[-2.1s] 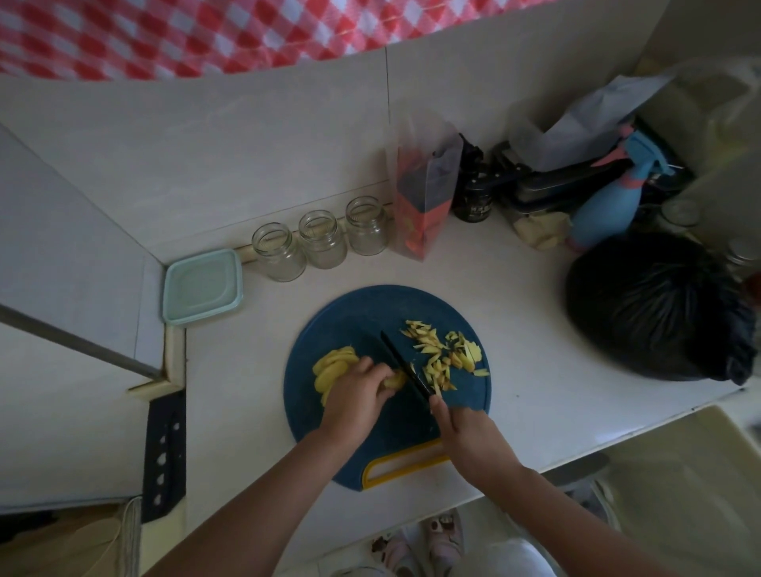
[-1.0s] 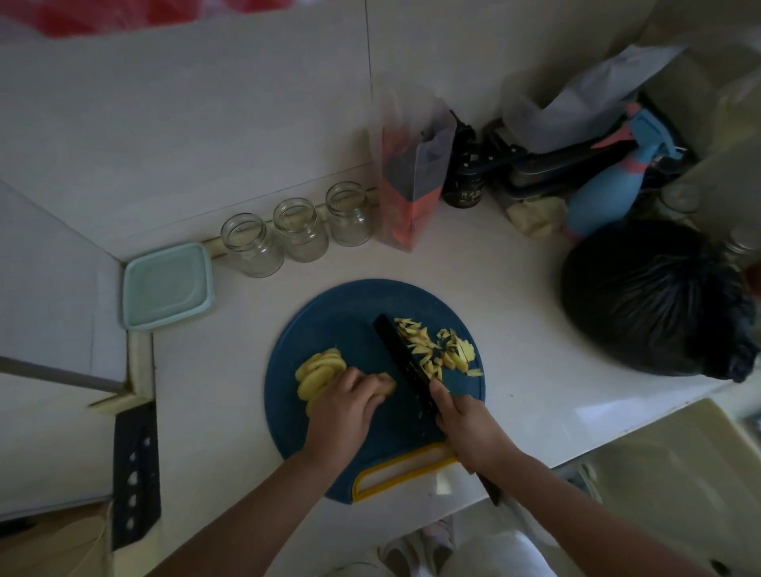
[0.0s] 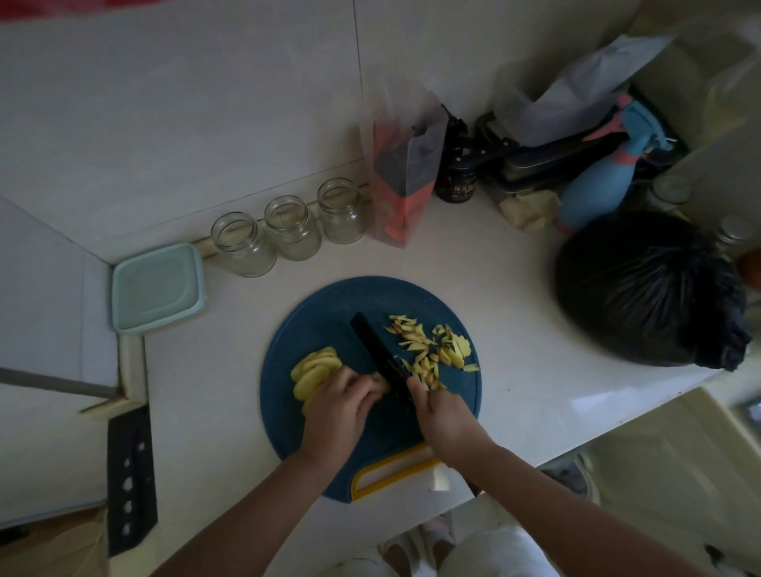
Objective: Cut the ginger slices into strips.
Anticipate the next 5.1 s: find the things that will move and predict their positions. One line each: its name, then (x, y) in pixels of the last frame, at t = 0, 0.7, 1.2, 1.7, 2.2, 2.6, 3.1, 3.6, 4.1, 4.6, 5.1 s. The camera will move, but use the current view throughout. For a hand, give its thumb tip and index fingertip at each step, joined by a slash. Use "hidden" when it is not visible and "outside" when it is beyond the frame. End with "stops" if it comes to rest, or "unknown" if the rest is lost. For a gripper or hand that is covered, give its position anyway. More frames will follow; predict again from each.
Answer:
black kitchen knife: (388, 360) (386, 382) (386, 385) (378, 366) (391, 384) (394, 386) (385, 385) (389, 369) (392, 388) (387, 397) (378, 385)
right hand: (406, 378)/(417, 422) (411, 407)/(440, 450) (406, 408)/(431, 451) (400, 385)/(416, 430) (415, 403)/(446, 449) (419, 406)/(449, 455) (412, 412)/(439, 456) (407, 387)/(421, 435) (418, 408)/(450, 453) (407, 423)/(428, 467) (395, 404)/(415, 452)

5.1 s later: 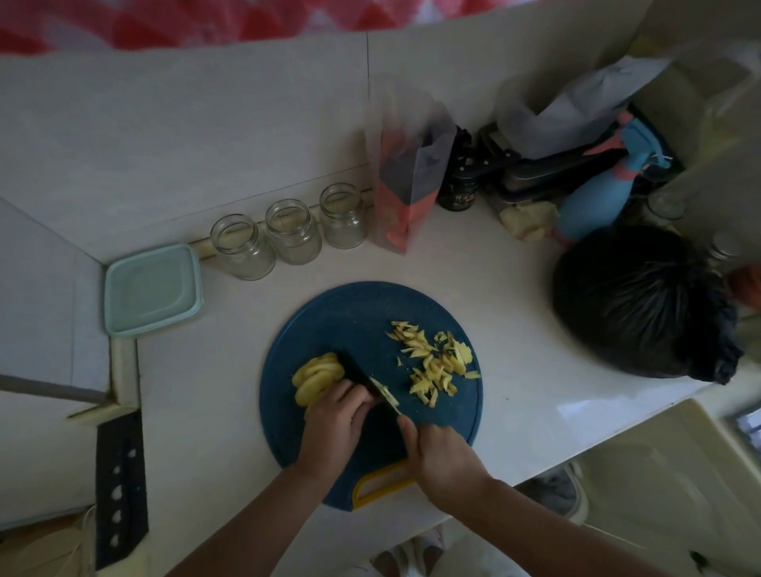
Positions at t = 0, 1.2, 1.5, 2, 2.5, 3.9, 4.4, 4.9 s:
black kitchen knife: (379, 394) (414, 392) (415, 393) (408, 397) (404, 385) (409, 388) (400, 383) (394, 375)
small stack of ginger slices: (371, 396) (397, 393) (396, 392) (395, 394) (392, 392) stops
left hand: (370, 396)/(367, 408) (391, 403)/(392, 406) (389, 402)/(389, 408) (388, 406)/(392, 407) (392, 394)/(393, 401) (388, 403)/(392, 405) stops
right hand: (397, 413)/(417, 462) (439, 408)/(459, 457) (441, 410)/(457, 456) (434, 421)/(462, 469) (427, 405)/(448, 451) (430, 400)/(445, 446) (423, 394)/(435, 439) (413, 391)/(423, 441)

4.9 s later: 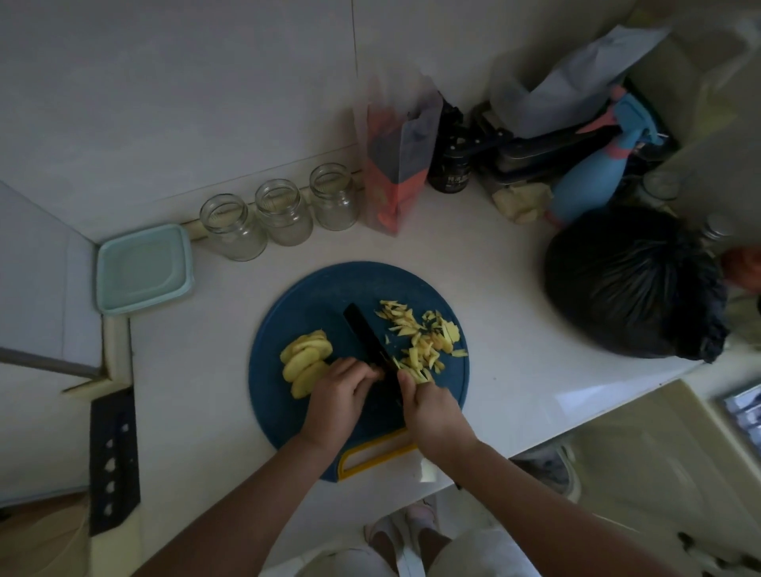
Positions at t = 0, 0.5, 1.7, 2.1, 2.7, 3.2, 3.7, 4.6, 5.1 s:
black kitchen knife: (379, 352) (411, 351) (379, 374) (364, 349) (421, 328) (426, 332) (390, 366) (393, 369) (393, 372)
small stack of ginger slices: (376, 370) (379, 372) (372, 374) (370, 375) (386, 362) (390, 349) (372, 374) stops
left hand: (371, 381)/(374, 380) (378, 379)/(377, 375) (370, 376)/(366, 385) (369, 378)/(365, 386) (400, 368)/(389, 345) (390, 349)/(389, 344) (368, 383)/(366, 375) (378, 375)/(371, 373) (376, 372)/(373, 367)
right hand: (398, 367)/(407, 416) (435, 369)/(438, 405) (395, 393)/(415, 437) (382, 364)/(395, 411) (439, 340)/(443, 390) (445, 348)/(445, 399) (413, 385)/(427, 435) (415, 391)/(443, 437) (417, 392)/(447, 437)

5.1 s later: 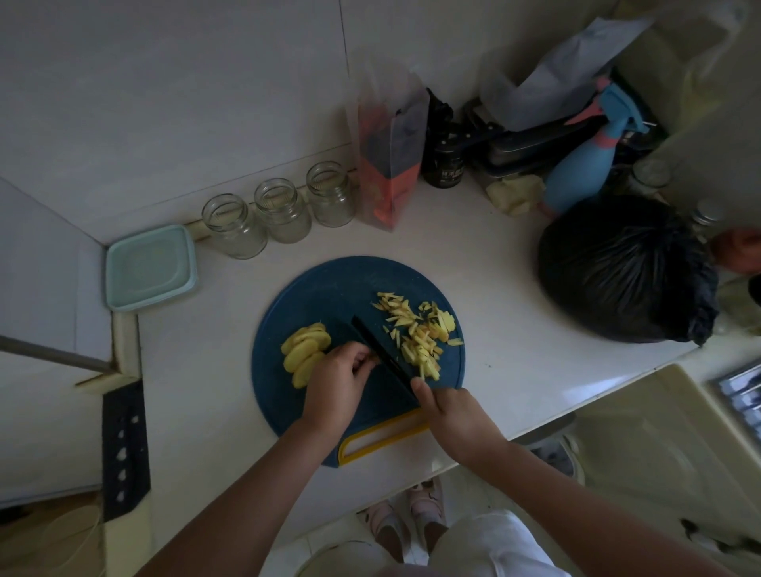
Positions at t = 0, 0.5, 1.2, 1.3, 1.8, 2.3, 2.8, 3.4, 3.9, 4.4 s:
black kitchen knife: (389, 359) (387, 361) (376, 357) (369, 346) (379, 350) (370, 358) (379, 345) (376, 359) (373, 356) (359, 336)
left hand: (374, 361)/(371, 357) (372, 368)/(364, 368) (367, 370)/(362, 372) (367, 369)/(362, 371) (368, 371)/(363, 371) (362, 374)/(360, 374) (368, 372)/(365, 370) (367, 367)/(362, 366) (366, 357)/(365, 357) (365, 353)/(362, 364)
right hand: (413, 379)/(442, 421) (412, 382)/(440, 425) (395, 377)/(419, 421) (387, 365)/(405, 412) (403, 367)/(418, 414) (392, 381)/(414, 426) (397, 361)/(402, 409) (399, 376)/(425, 421) (397, 380)/(421, 423) (378, 354)/(387, 401)

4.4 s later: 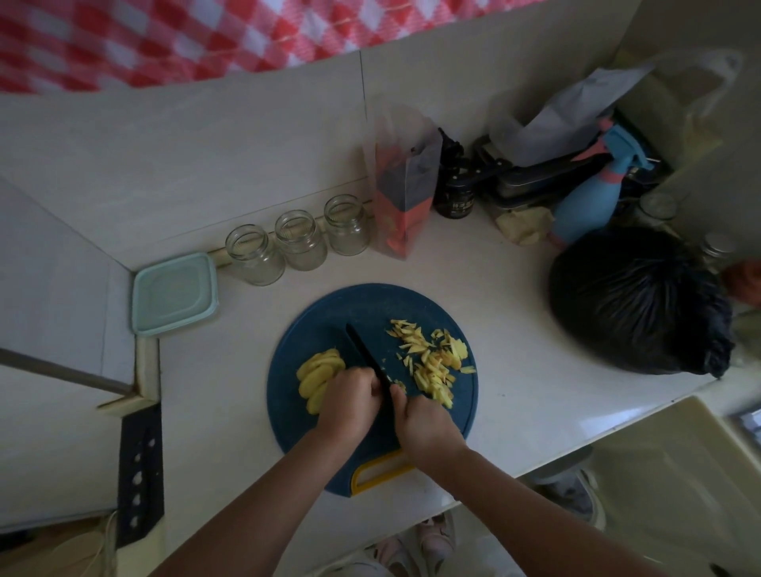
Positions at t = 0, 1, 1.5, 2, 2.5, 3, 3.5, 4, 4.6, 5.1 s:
black kitchen knife: (373, 363) (377, 377) (377, 373) (378, 372) (393, 365) (392, 363) (397, 372) (396, 374) (396, 379) (391, 379)
stack of oval ginger slices: (317, 388) (324, 390) (328, 389) (331, 387) (368, 379) (374, 370) stops
left hand: (379, 380)/(376, 390) (330, 405)/(319, 380) (326, 412)/(326, 380) (330, 401)/(326, 377) (371, 378)/(354, 362) (386, 379)/(368, 352) (388, 376)/(368, 360) (380, 395)/(376, 373) (379, 390)/(374, 380) (375, 389)/(379, 378)
right hand: (392, 381)/(401, 430) (398, 396)/(416, 443) (398, 386)/(408, 432) (399, 385)/(407, 432) (418, 382)/(426, 424) (414, 382)/(425, 427) (417, 396)/(435, 440) (417, 397)/(435, 441) (417, 405)/(438, 453) (404, 402)/(417, 449)

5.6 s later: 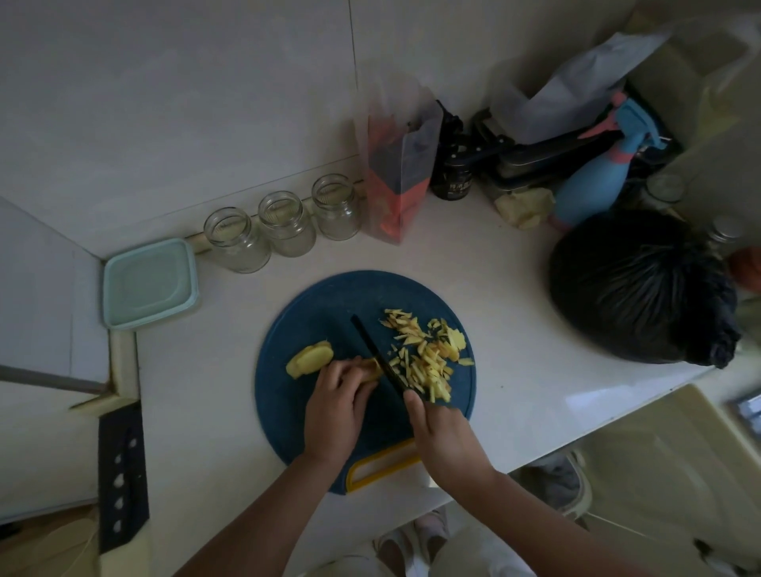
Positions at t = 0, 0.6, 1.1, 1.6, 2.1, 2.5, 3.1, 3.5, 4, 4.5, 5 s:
black kitchen knife: (384, 363) (392, 380) (383, 369) (386, 356) (382, 376) (375, 366) (387, 354) (377, 370) (372, 368) (361, 345) (374, 366)
left hand: (373, 381)/(373, 369) (371, 384)/(368, 380) (369, 380)/(372, 373) (371, 379)/(370, 371) (369, 383)/(366, 377) (368, 381)/(367, 379) (362, 383)/(367, 373) (364, 384)/(367, 374) (363, 382)/(364, 379) (360, 385)/(363, 378) (357, 392)/(362, 377)
right hand: (403, 392)/(428, 439) (405, 405)/(420, 450) (396, 390)/(415, 439) (408, 381)/(422, 434) (398, 400)/(420, 446) (392, 390)/(413, 440) (407, 374)/(412, 420) (398, 394)/(428, 442) (393, 389)/(418, 434) (378, 363)/(379, 410) (398, 389)/(419, 440)

